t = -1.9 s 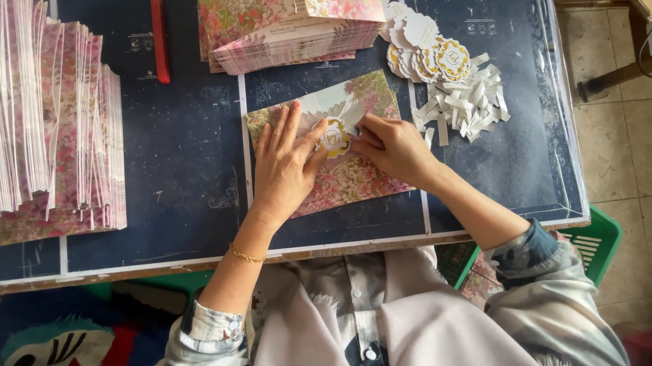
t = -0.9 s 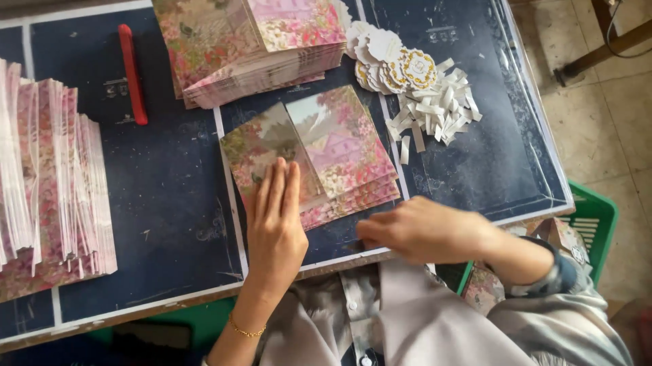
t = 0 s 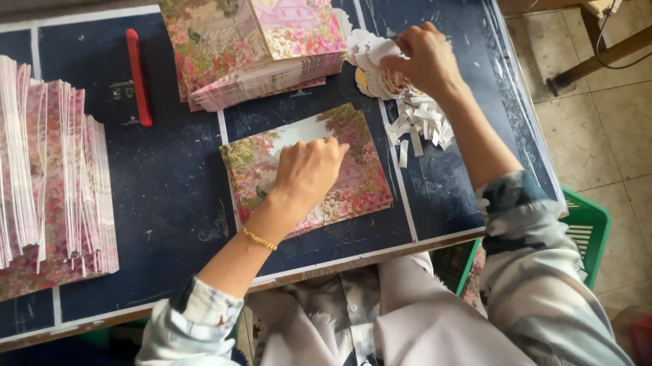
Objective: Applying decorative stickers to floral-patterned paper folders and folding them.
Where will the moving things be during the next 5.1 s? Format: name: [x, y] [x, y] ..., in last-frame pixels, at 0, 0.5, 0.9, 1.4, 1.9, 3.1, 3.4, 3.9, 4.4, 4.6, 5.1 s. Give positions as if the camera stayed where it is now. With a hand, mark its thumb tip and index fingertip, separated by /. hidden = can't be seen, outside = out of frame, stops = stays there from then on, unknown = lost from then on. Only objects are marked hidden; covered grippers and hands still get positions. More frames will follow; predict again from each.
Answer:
gold-bordered monogram sticker: [385, 53] [358, 97] [317, 98] [318, 97] [312, 109] [302, 171] [301, 171] [303, 171] [301, 171] [303, 170] hidden
small metal blade: hidden hidden [331, 102] [326, 116] [321, 129] [323, 150] [321, 150] [320, 152] [316, 169] [315, 172] [328, 171]
floral paper folder: [257, 36] [257, 36] [257, 36] [257, 36] [257, 36] hidden hidden hidden [260, 64] [279, 80] [303, 168]
left hand: [347, 149]/[327, 168] [338, 130]/[331, 106] [309, 107]/[315, 121] [314, 112]/[321, 129] [311, 120]/[311, 136] [280, 95]/[302, 102] [280, 96]/[302, 102] [282, 98]/[301, 102] [273, 82]/[253, 29] [258, 109]/[267, 72] [310, 208]/[297, 173]
right hand: [387, 62]/[405, 56] [385, 80]/[378, 82] [335, 119]/[326, 89] [413, 113]/[418, 120] [330, 125]/[339, 128] [323, 167]/[320, 152] [324, 165]/[320, 153] [326, 167]/[328, 159] [317, 174]/[312, 162] [318, 177]/[307, 163] [374, 273]/[376, 264]

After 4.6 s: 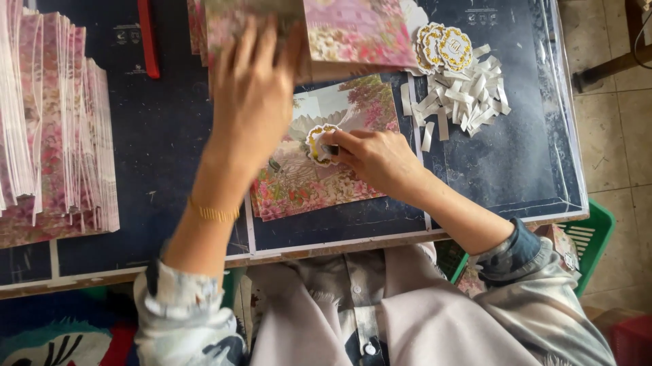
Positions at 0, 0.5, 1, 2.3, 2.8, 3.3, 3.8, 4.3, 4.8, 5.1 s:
gold-bordered monogram sticker: hidden hidden hidden [369, 82] [348, 70] [354, 69] [352, 72] [351, 85] [328, 145] [327, 145]
small metal blade: [332, 148] [347, 148] [361, 148] [370, 106] [364, 80] [361, 81] [350, 95] [340, 108] [344, 120] [340, 119]
floral paper folder: [309, 39] [324, 142] [324, 146] stops
left hand: [279, 72]/[294, 29] [325, 187]/[316, 148] [354, 156]/[345, 107] [347, 82]/[354, 110] [334, 76]/[335, 83] [349, 90]/[345, 100] [341, 85]/[335, 99] [350, 100]/[333, 115] [299, 59]/[318, 59] [311, 72]/[314, 69]
right hand: [334, 154]/[325, 137] [390, 262]/[390, 252] [362, 166]/[359, 137] [384, 89]/[384, 95] [363, 100]/[354, 62] [367, 98]/[359, 58] [462, 79]/[449, 67] [354, 104]/[363, 103] [339, 141]/[370, 137] [338, 139]/[351, 138]

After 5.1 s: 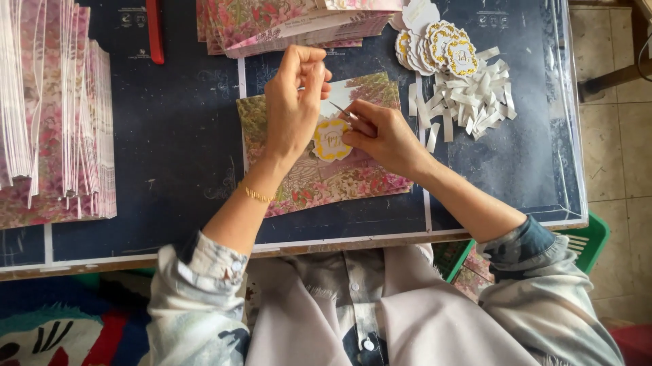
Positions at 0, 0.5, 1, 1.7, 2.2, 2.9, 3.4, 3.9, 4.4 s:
left hand: [321, 64]/[324, 62] [307, 146]/[302, 111] [312, 143]/[301, 109] [315, 144]/[301, 109] stops
right hand: [344, 134]/[357, 134] [345, 137]/[344, 115] [344, 138]/[340, 115] [339, 137]/[340, 117] [342, 137]/[342, 125] [344, 137]/[343, 127] [342, 129]/[340, 117] [345, 134]/[346, 122] [344, 135]/[346, 125]

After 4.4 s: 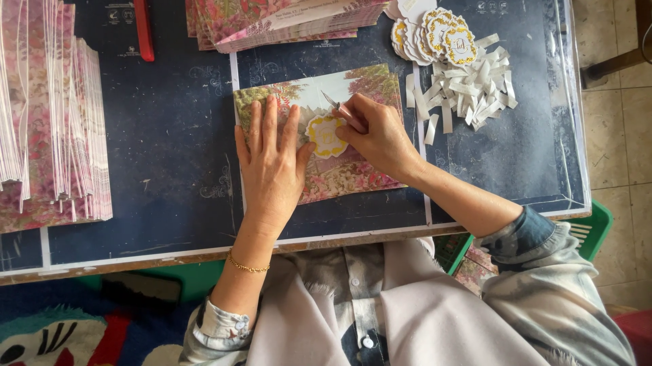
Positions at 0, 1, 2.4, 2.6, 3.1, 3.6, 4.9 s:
small metal blade: [337, 107] [337, 121] [344, 135] [342, 129] [379, 104] [381, 89] hidden
floral paper folder: hidden hidden [325, 137] [321, 138] [330, 134] [312, 121] [334, 146]
stack of floral paper folders: [320, 138] [320, 138] [320, 138] [320, 138] [331, 140] [314, 130] [321, 109]
left hand: [315, 142]/[297, 107] [315, 143]/[298, 109] [342, 170]/[329, 133] [330, 116]/[330, 99] [272, 150]/[227, 103] [270, 142]/[227, 90] [283, 166]/[229, 104]
right hand: [342, 130]/[344, 120] [339, 133]/[340, 123] [352, 147]/[356, 127] [347, 149]/[351, 126] [374, 126]/[382, 73] [379, 102]/[389, 63] [398, 121]/[395, 84]

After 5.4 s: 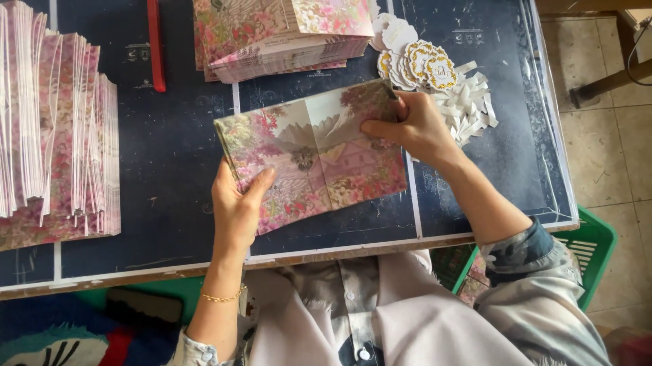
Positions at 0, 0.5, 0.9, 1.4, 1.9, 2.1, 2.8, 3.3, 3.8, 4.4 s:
gold-bordered monogram sticker: hidden hidden hidden hidden hidden hidden hidden [442, 71] [442, 71] [437, 58]
small metal blade: [391, 95] [375, 114] [364, 128] [345, 150] [377, 206] [376, 245] [357, 204] [345, 179] [323, 200] [431, 64]
floral paper folder: [316, 155] [322, 159] [324, 155] [323, 160] [322, 154] [329, 144] [327, 154] [324, 156] [320, 159] [327, 160]
left hand: [277, 167]/[259, 150] [305, 119]/[286, 105] [291, 105]/[285, 118] [292, 111]/[297, 112] [282, 102]/[279, 107] [262, 97]/[266, 105] [294, 107]/[288, 113] [318, 128]/[306, 103] [336, 136]/[340, 124] [349, 105]/[351, 109]
right hand: [358, 128]/[385, 128] [360, 132]/[400, 131] [361, 141]/[379, 129] [347, 161]/[336, 134] [377, 196]/[377, 201] [380, 228]/[380, 230] [372, 238]/[358, 222] [357, 173]/[335, 150] [331, 192]/[332, 183] [428, 83]/[450, 80]

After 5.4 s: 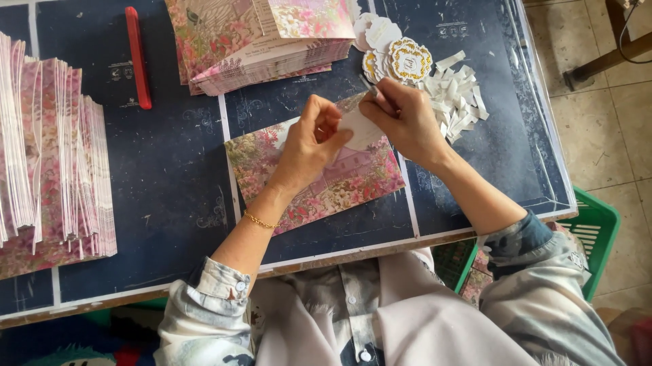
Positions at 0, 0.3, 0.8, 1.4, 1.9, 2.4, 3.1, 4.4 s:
gold-bordered monogram sticker: [359, 124] [329, 104] [336, 99] [332, 103] [339, 96] [336, 132] [319, 152] [312, 161]
small metal blade: [370, 89] [362, 86] [352, 92] [354, 97] [356, 100] [368, 102] [350, 126] [324, 133]
left hand: [353, 135]/[341, 119] [323, 112]/[319, 109] [332, 114]/[329, 123] [326, 112]/[328, 121] [319, 122]/[333, 109] [315, 123]/[307, 91] [325, 219]/[325, 198] [320, 207]/[328, 198]
right hand: [363, 105]/[368, 105] [367, 103]/[362, 76] [361, 106]/[345, 72] [369, 116]/[372, 104] [367, 96]/[367, 94] [354, 127]/[364, 133] [333, 150]/[360, 148] [327, 154]/[349, 147]

